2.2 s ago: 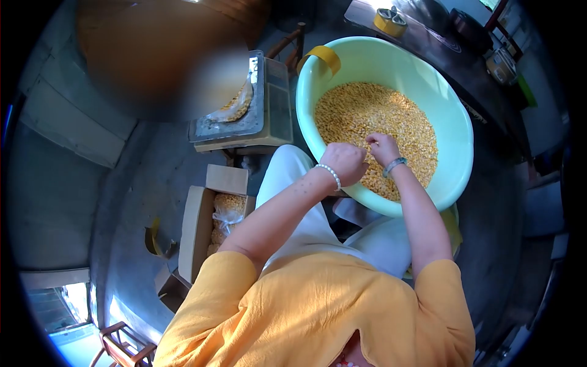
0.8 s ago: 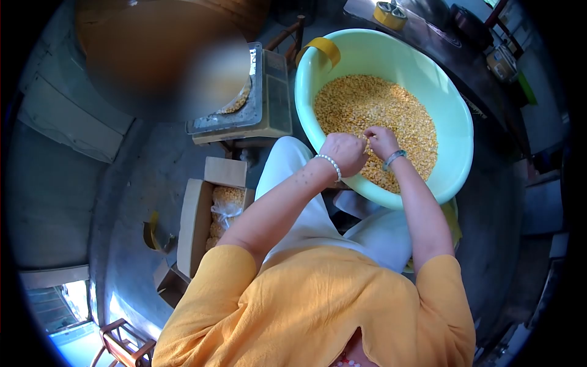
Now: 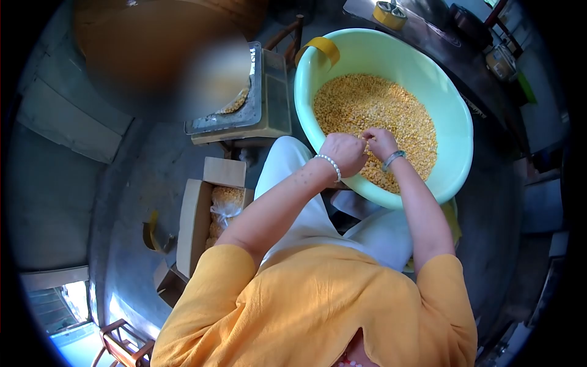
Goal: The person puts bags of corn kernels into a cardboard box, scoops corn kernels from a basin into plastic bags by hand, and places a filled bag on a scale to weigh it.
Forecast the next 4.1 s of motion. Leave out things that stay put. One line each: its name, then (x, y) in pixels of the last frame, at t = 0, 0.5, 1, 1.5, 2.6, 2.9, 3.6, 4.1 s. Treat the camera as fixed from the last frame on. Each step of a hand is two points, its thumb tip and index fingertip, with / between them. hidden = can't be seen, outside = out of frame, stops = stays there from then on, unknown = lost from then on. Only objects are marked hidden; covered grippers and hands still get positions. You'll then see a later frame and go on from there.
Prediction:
left hand: (364, 157)/(356, 153) (364, 156)/(356, 153) (362, 157)/(355, 154) (351, 159)/(349, 151) (221, 67)/(225, 73) (292, 84)/(294, 84) (362, 149)/(349, 146) (362, 147)/(349, 143)
right hand: (370, 138)/(364, 136) (370, 138)/(364, 136) (369, 139)/(364, 137) (377, 129)/(372, 126) (374, 136)/(370, 135) (372, 136)/(368, 135) stops

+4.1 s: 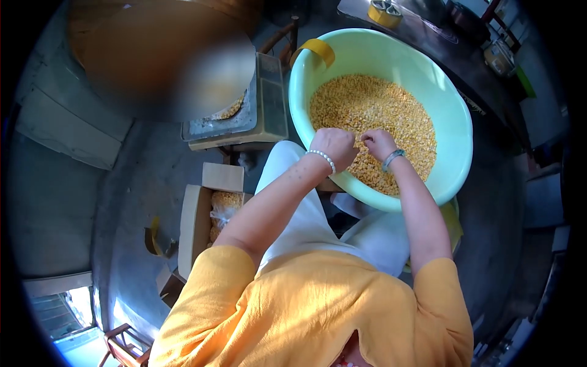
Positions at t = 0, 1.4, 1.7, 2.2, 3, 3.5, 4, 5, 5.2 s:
clear plastic bag of corn kernels: (226, 99) (226, 99) (221, 95) (223, 95) (213, 84) (306, 58) (362, 132) (361, 137) (361, 139)
left hand: (358, 150)/(345, 147) (213, 117)/(211, 101) (197, 106)/(202, 98) (211, 76)/(204, 54) (204, 45)/(206, 42) outside (374, 102)/(375, 101) (384, 110)/(387, 112) (387, 110)/(393, 107)
right hand: (367, 140)/(363, 140) (365, 142)/(360, 141) (366, 143)/(361, 142) (365, 144)/(361, 143) (364, 142)/(360, 142) (388, 110)/(390, 105) (376, 126)/(376, 104) (369, 127)/(367, 130) (369, 117)/(363, 124)

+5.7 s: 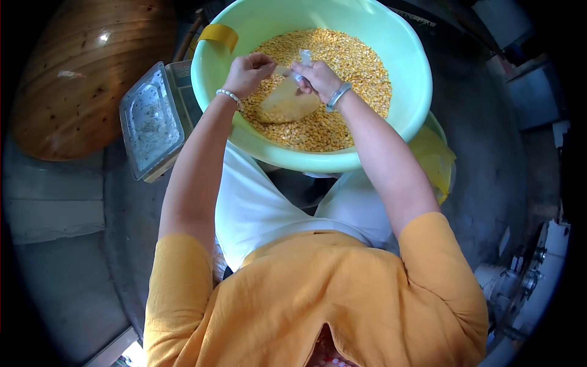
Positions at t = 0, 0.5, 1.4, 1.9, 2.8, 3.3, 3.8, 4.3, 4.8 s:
clear plastic bag of corn kernels: (288, 101) (290, 105) (283, 107) (287, 106) (291, 112) (286, 111) (289, 117) (291, 117) (244, 88)
left hand: (275, 67)/(272, 66) (303, 95)/(302, 85) (282, 76)/(287, 76) (276, 78)/(273, 79) (287, 79)/(286, 75) (268, 78)/(267, 76) (289, 93)/(289, 84) (294, 100)/(289, 99) (238, 54)/(242, 52)
right hand: (292, 63)/(293, 79) (297, 64)/(292, 74) (291, 81)/(289, 79) (287, 81)/(284, 78) (288, 82)/(284, 81) (294, 94)/(287, 90) (287, 83)/(292, 90) (290, 79)/(290, 82) (318, 48)/(313, 50)

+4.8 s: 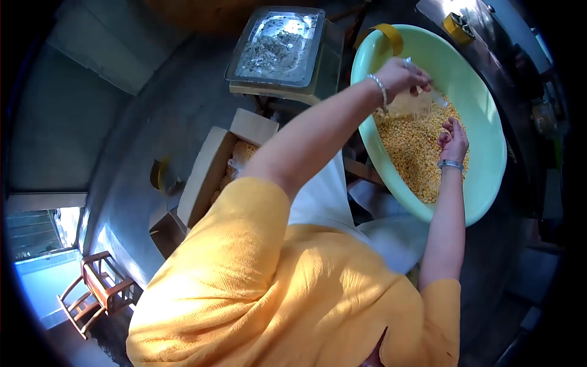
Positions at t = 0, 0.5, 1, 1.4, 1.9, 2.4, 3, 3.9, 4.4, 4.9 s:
clear plastic bag of corn kernels: (407, 103) (219, 121) (212, 212) (205, 215) (212, 222) (212, 222) (214, 220) stops
left hand: (427, 79)/(427, 80) (219, 93)/(226, 86) (197, 199)/(200, 194) (187, 215)/(190, 208) (194, 223)/(197, 218) (207, 228)/(205, 228) (217, 239)/(216, 236) (221, 240)/(220, 237) (218, 241)/(218, 236) (231, 239)/(229, 239)
right hand: (457, 120)/(450, 117) (442, 120)/(437, 118) (429, 128)/(424, 124) (424, 131)/(421, 130) (419, 133)/(414, 132) (416, 135)/(412, 135) (415, 139)/(410, 139) (410, 142)/(405, 141) (407, 142)/(403, 142) (400, 154)/(398, 156)

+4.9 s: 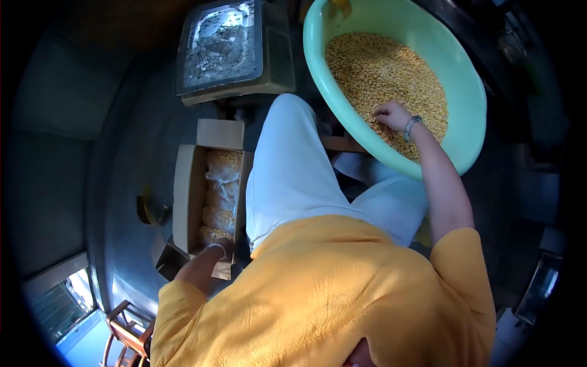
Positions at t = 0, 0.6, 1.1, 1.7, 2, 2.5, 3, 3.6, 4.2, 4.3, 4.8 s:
empty clear plastic bag: hidden hidden hidden hidden hidden hidden hidden hidden (428, 236) (436, 232) (452, 224)
left hand: (235, 251)/(232, 251) (229, 223)/(228, 230) (240, 188)/(238, 186) (410, 132)/(410, 126) (403, 139)/(398, 132) (405, 143)/(398, 136) (405, 141)/(399, 133) stops
right hand: (377, 118)/(376, 121) (375, 119)/(373, 120) (376, 126)/(372, 120) (462, 129)/(462, 127) (477, 200)/(475, 200) (415, 220)/(414, 215) (421, 212)/(422, 208) (420, 212)/(422, 208) (437, 228)/(438, 225) (445, 227)/(446, 223) (466, 227)/(463, 222)

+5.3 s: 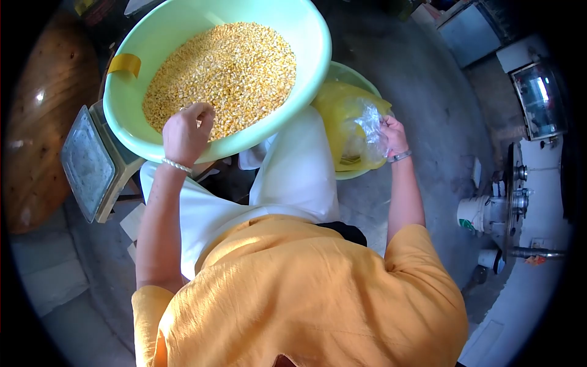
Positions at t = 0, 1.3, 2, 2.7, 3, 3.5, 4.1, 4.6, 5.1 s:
empty clear plastic bag: (369, 128) (163, 80) (165, 74) (181, 100) (173, 93) (174, 90) (181, 92) (180, 105) (189, 100)
left hand: (209, 115)/(208, 110) (156, 80)/(159, 82) (164, 98)/(162, 98) (173, 97)/(166, 96) (163, 85)/(162, 86) (157, 77)/(156, 81) (165, 93)/(159, 102) (160, 101)/(158, 104) (174, 104)/(178, 98)
right hand: (379, 124)/(377, 119) (158, 68)/(155, 58) (187, 56)/(184, 56) (175, 69)/(172, 64) (177, 78)/(173, 54) (192, 69)/(189, 69) (176, 57)/(170, 54) (198, 105)/(198, 104) (195, 100)/(186, 97)

